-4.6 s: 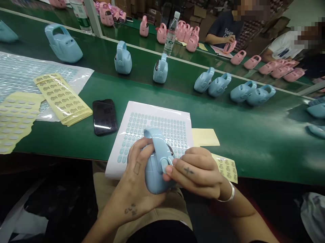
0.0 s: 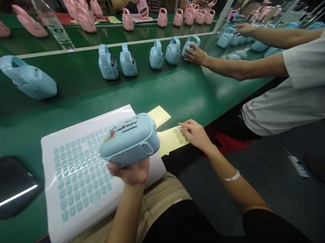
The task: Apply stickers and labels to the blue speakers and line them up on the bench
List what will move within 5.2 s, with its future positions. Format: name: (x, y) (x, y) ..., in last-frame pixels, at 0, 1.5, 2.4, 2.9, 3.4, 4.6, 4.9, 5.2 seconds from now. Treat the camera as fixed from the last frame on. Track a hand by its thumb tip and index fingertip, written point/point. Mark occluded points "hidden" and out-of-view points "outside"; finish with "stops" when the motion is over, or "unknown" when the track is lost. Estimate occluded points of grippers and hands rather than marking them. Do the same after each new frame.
blue Mickey speaker: (129, 140) (120, 143) (119, 141) (115, 142) (114, 143) (87, 152) (26, 119) (32, 81)
small clear printed label: hidden hidden (157, 136) (125, 146) (118, 148) (98, 152) hidden hidden
left hand: (104, 162)/(118, 129) (99, 164)/(114, 134) (97, 156)/(114, 132) (110, 157)/(106, 134) (118, 150)/(108, 135) (98, 157)/(79, 147) (67, 126)/outside (54, 99)/(12, 70)
right hand: (181, 128)/(177, 126) (158, 133)/(160, 136) (159, 136)/(164, 137) (128, 141)/(132, 144) (123, 146)/(125, 148) (164, 146)/(168, 146) (165, 141)/(173, 143) (166, 138)/(173, 142)

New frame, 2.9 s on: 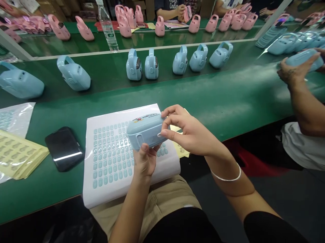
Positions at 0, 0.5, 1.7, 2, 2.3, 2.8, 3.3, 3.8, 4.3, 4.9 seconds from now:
blue Mickey speaker: (146, 131) (145, 132) (123, 134) (87, 101) (91, 74) (90, 77) (78, 78) stops
blue Mickey speaker: (134, 66) (134, 66) (134, 66) (134, 66) (134, 66) (134, 66) (113, 47) (101, 38) (127, 142) (145, 152)
small clear printed label: (158, 136) (151, 136) (131, 137) hidden hidden hidden hidden hidden hidden hidden
small clear printed label: hidden hidden (185, 147) (191, 144) (191, 145) (191, 144) (192, 144) (181, 146) (151, 138) (147, 140)
left hand: (146, 141)/(139, 123) (150, 138)/(139, 124) (132, 140)/(118, 129) (110, 111)/(69, 94) (101, 88)/(81, 63) (91, 90)/(87, 71) (129, 78)/(109, 64) (95, 71)/(107, 81) (106, 111)/(129, 115) (122, 125)/(134, 123)
right hand: (161, 132)/(164, 135) (156, 135)/(157, 138) (186, 146)/(189, 147) (189, 141)/(194, 145) (190, 139)/(194, 145) (190, 139)/(192, 146) (191, 138)/(194, 145) (180, 140)/(185, 144) (151, 135)/(156, 136) (175, 150)/(176, 152)

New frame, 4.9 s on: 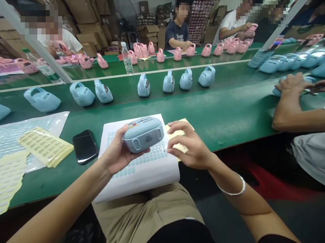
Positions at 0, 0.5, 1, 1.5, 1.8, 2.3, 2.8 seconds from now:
blue Mickey speaker: (144, 134) (125, 143) (79, 161) (84, 166) (102, 174) (107, 176) (113, 177)
blue oval sticker: hidden hidden hidden (136, 174) (132, 156) (124, 167) (121, 167)
left hand: (131, 124)/(140, 125) (114, 151)/(117, 138) (58, 183)/(66, 156) (66, 186)/(75, 164) (81, 187)/(89, 172) unknown
right hand: (168, 144)/(170, 146) (182, 150)/(184, 151) (133, 177)/(130, 169) (135, 177)/(134, 173) (133, 161)/(129, 160) (126, 169)/(125, 172) (125, 168)/(121, 173)

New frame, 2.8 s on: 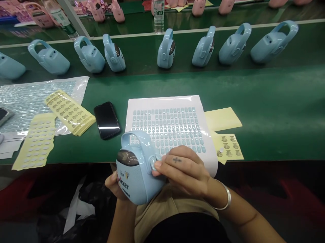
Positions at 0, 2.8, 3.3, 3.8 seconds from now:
blue Mickey speaker: (140, 169) hidden hidden (115, 148)
right hand: (158, 165)/(155, 173) (156, 172)/(164, 179) (152, 186)/(159, 174) (123, 105)/(123, 107)

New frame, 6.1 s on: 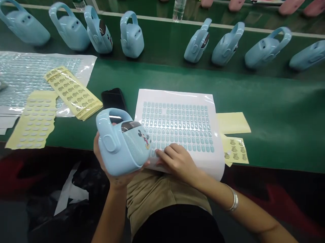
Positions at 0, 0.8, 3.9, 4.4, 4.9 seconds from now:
blue Mickey speaker: (123, 144) (153, 156) (132, 147) (203, 147) (200, 135)
blue oval sticker: (154, 153) (161, 160) (134, 142) hidden hidden
left hand: (151, 159)/(102, 130) (156, 159)/(139, 141) (125, 146)/(137, 128) (171, 163)/(167, 120) (177, 131)/(184, 116)
right hand: (157, 158)/(157, 152) (164, 166)/(165, 171) (178, 188)/(160, 144) (243, 142)/(236, 140) (228, 147)/(228, 150)

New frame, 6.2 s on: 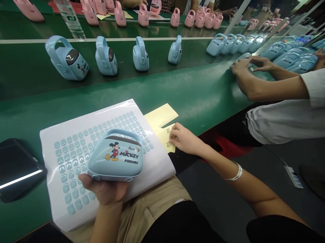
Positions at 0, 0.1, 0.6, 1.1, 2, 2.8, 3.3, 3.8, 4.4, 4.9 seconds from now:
blue Mickey speaker: (116, 157) (116, 157) (115, 156) (120, 152) (113, 151) (93, 155) outside outside outside outside
blue Mickey speaker: (69, 61) (69, 61) (69, 61) (69, 61) (69, 61) (69, 61) (69, 61) (69, 61) outside outside
small clear printed label: hidden (170, 143) (171, 144) (151, 154) (120, 157) (90, 170) hidden hidden hidden hidden
left hand: (75, 174)/(103, 143) (75, 174)/(102, 143) (72, 175)/(106, 142) (77, 191)/(107, 142) (114, 154)/(106, 141) (101, 162)/(85, 143) (4, 170)/(31, 152) (80, 155)/(69, 148) (63, 160)/(1, 163) outside
right hand: (171, 140)/(171, 142) (170, 140)/(170, 142) (171, 146)/(174, 147) (154, 153)/(159, 153) (123, 155)/(128, 158) (167, 127)/(169, 125) outside outside outside (15, 152)/(35, 162)

